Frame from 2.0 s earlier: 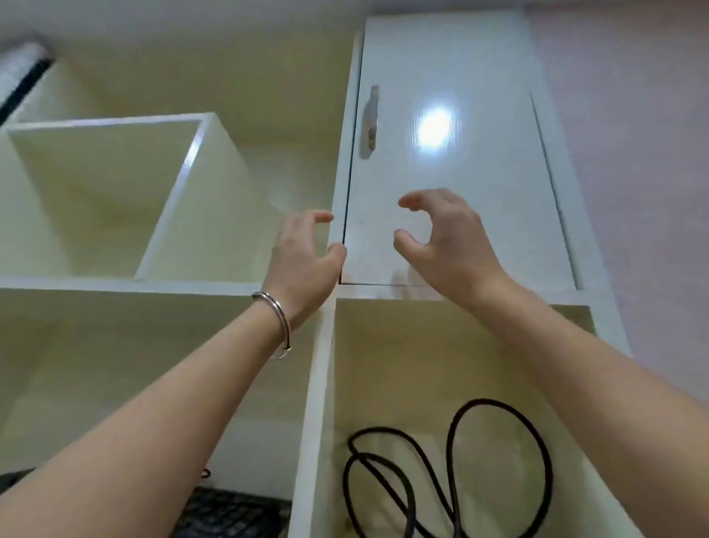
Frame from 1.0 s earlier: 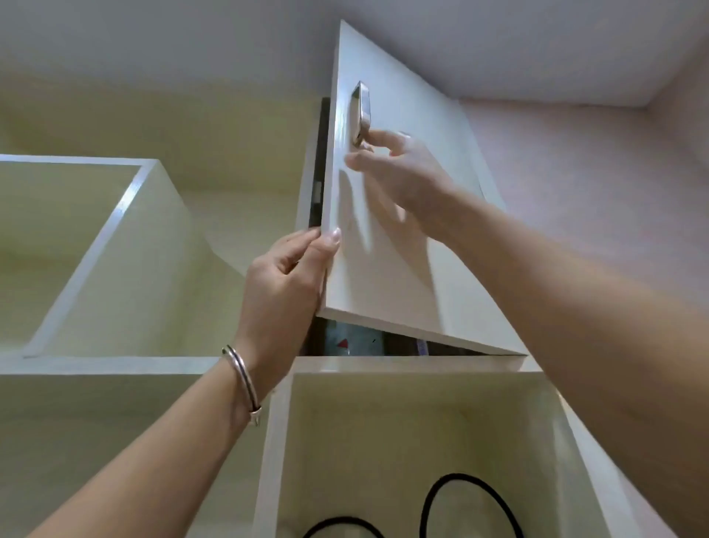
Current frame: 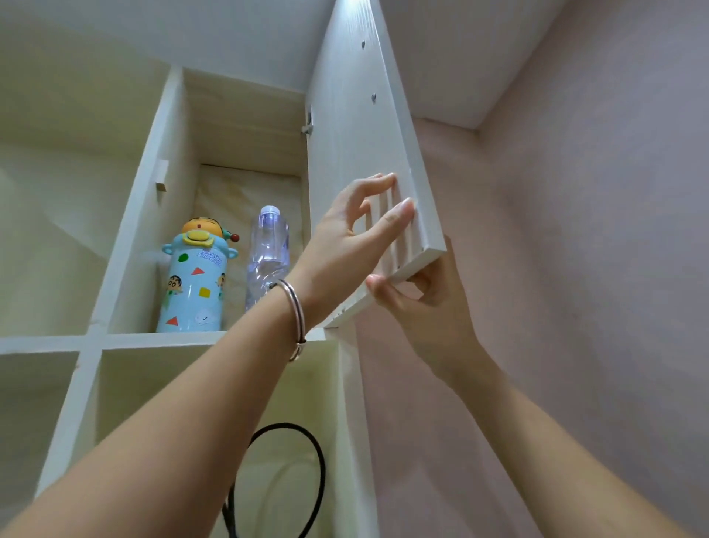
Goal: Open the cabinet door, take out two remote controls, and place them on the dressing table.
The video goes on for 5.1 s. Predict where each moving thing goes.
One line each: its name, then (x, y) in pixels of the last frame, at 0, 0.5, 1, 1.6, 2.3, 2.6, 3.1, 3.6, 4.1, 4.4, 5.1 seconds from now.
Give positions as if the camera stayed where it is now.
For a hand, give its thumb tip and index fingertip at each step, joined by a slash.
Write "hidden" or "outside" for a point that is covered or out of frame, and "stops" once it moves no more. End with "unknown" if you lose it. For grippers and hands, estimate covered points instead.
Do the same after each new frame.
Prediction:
white cabinet door (hinged on right): (363, 155) (334, 293) hidden hidden hidden hidden hidden hidden hidden hidden hidden
left hand: (417, 202)/(410, 176) (94, 504)/(109, 520) unknown
right hand: (367, 278)/(388, 232) (312, 417)/(324, 405) unknown

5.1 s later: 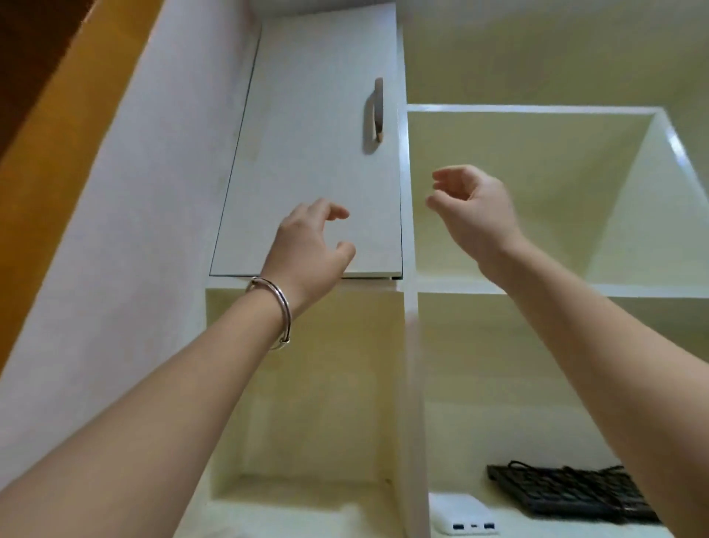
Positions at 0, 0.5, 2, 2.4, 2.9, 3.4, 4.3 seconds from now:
white cabinet door (hinged on left): (316, 150) (313, 153) (192, 60) (190, 68) (179, 118) stops
white and red remote control: hidden hidden (352, 274) (352, 274) (352, 274) (352, 274) (334, 271)
left hand: (345, 238)/(348, 212) (381, 255)/(357, 215) (100, 104)/(96, 43) (90, 117)/(109, 87) (284, 246)/(289, 252) (304, 252)/(304, 266) (283, 274)/(288, 282)
right hand: (429, 192)/(427, 172) (385, 201)/(396, 184) (151, 177)/(167, 157) (157, 194)/(166, 172) (335, 247)/(326, 247) (346, 261)/(356, 264) (346, 277)/(364, 275)

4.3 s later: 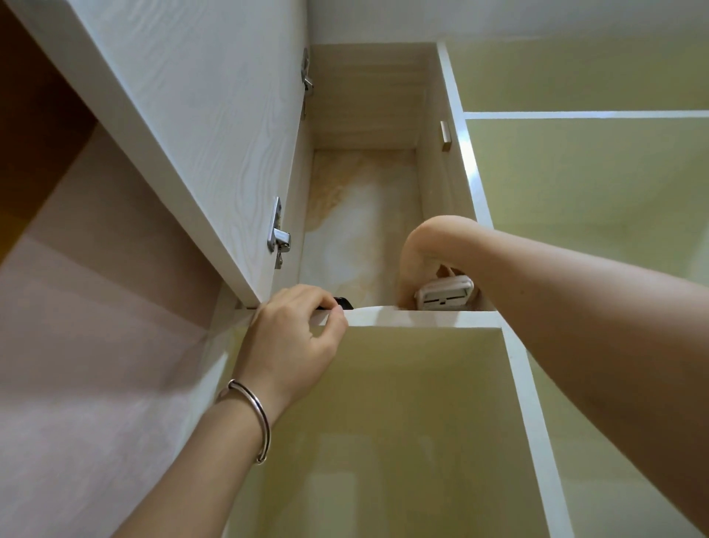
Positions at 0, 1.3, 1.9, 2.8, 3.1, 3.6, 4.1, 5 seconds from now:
white and red remote control: (445, 293) (573, 205) (620, 226) hidden hidden hidden hidden hidden
white and red remote control: (374, 310) hidden (420, 257) hidden hidden hidden hidden hidden
left hand: (340, 304)/(338, 317) (399, 302)/(395, 308) (436, 253)/(394, 277) unknown
right hand: (411, 310)/(440, 305) (496, 210)/(503, 208) (525, 231)/(526, 216) unknown

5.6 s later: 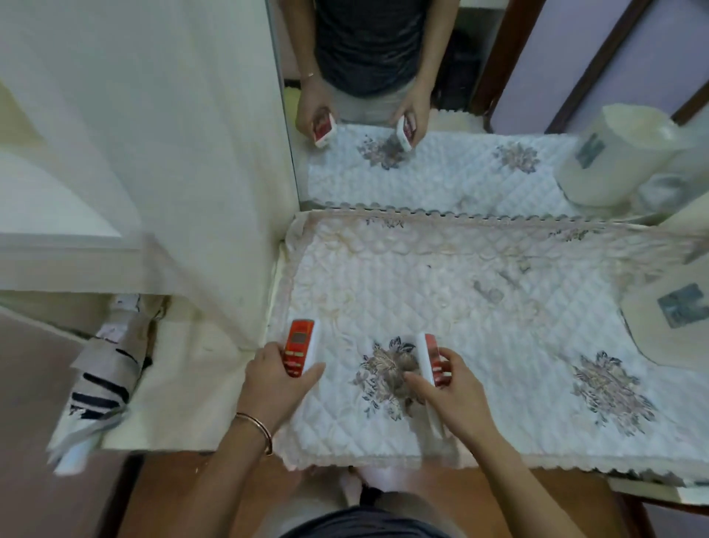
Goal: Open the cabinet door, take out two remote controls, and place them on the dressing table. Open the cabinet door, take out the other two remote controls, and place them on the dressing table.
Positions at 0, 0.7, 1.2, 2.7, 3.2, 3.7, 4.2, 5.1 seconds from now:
white and red remote control: (434, 375) (382, 341) (361, 341) hidden hidden hidden hidden hidden
white and red remote control: (296, 358) (313, 339) (319, 342) hidden hidden hidden hidden hidden
left hand: (324, 366)/(292, 360) (322, 347)/(296, 332) (327, 334)/(305, 324) outside outside outside unknown
right hand: (407, 374)/(427, 351) (366, 343)/(399, 318) (340, 343)/(374, 321) outside outside unknown

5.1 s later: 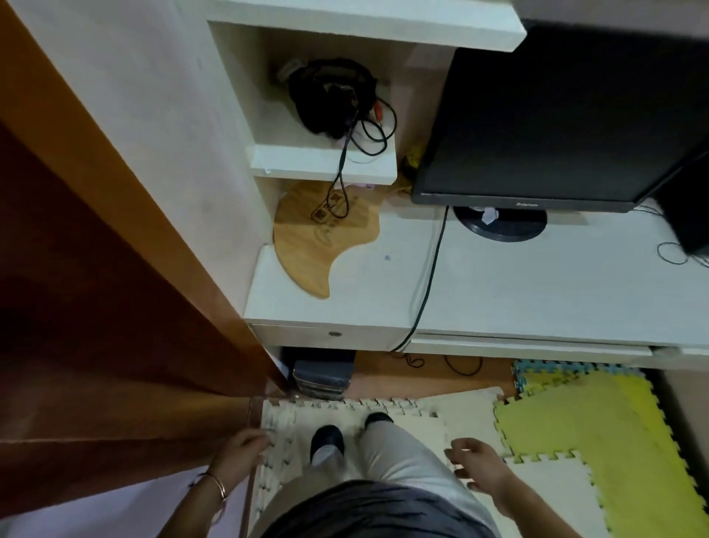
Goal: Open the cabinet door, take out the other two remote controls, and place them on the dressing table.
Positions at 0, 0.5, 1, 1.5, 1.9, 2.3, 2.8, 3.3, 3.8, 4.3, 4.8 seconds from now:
left hand: (264, 440)/(269, 440) (334, 235)/(338, 227) unknown
right hand: (448, 455)/(448, 455) (416, 210)/(411, 195) unknown

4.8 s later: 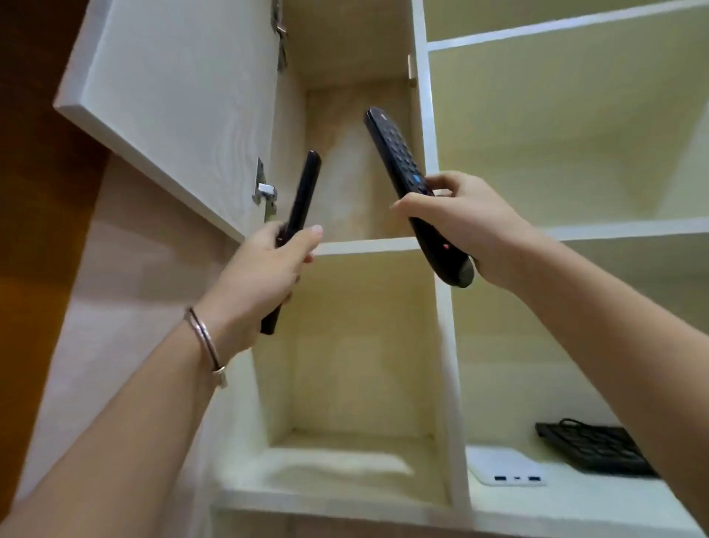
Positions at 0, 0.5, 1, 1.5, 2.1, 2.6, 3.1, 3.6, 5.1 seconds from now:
slim black remote control: (292, 236) outside hidden hidden hidden hidden hidden hidden hidden
left hand: (319, 220)/(320, 236) outside unknown

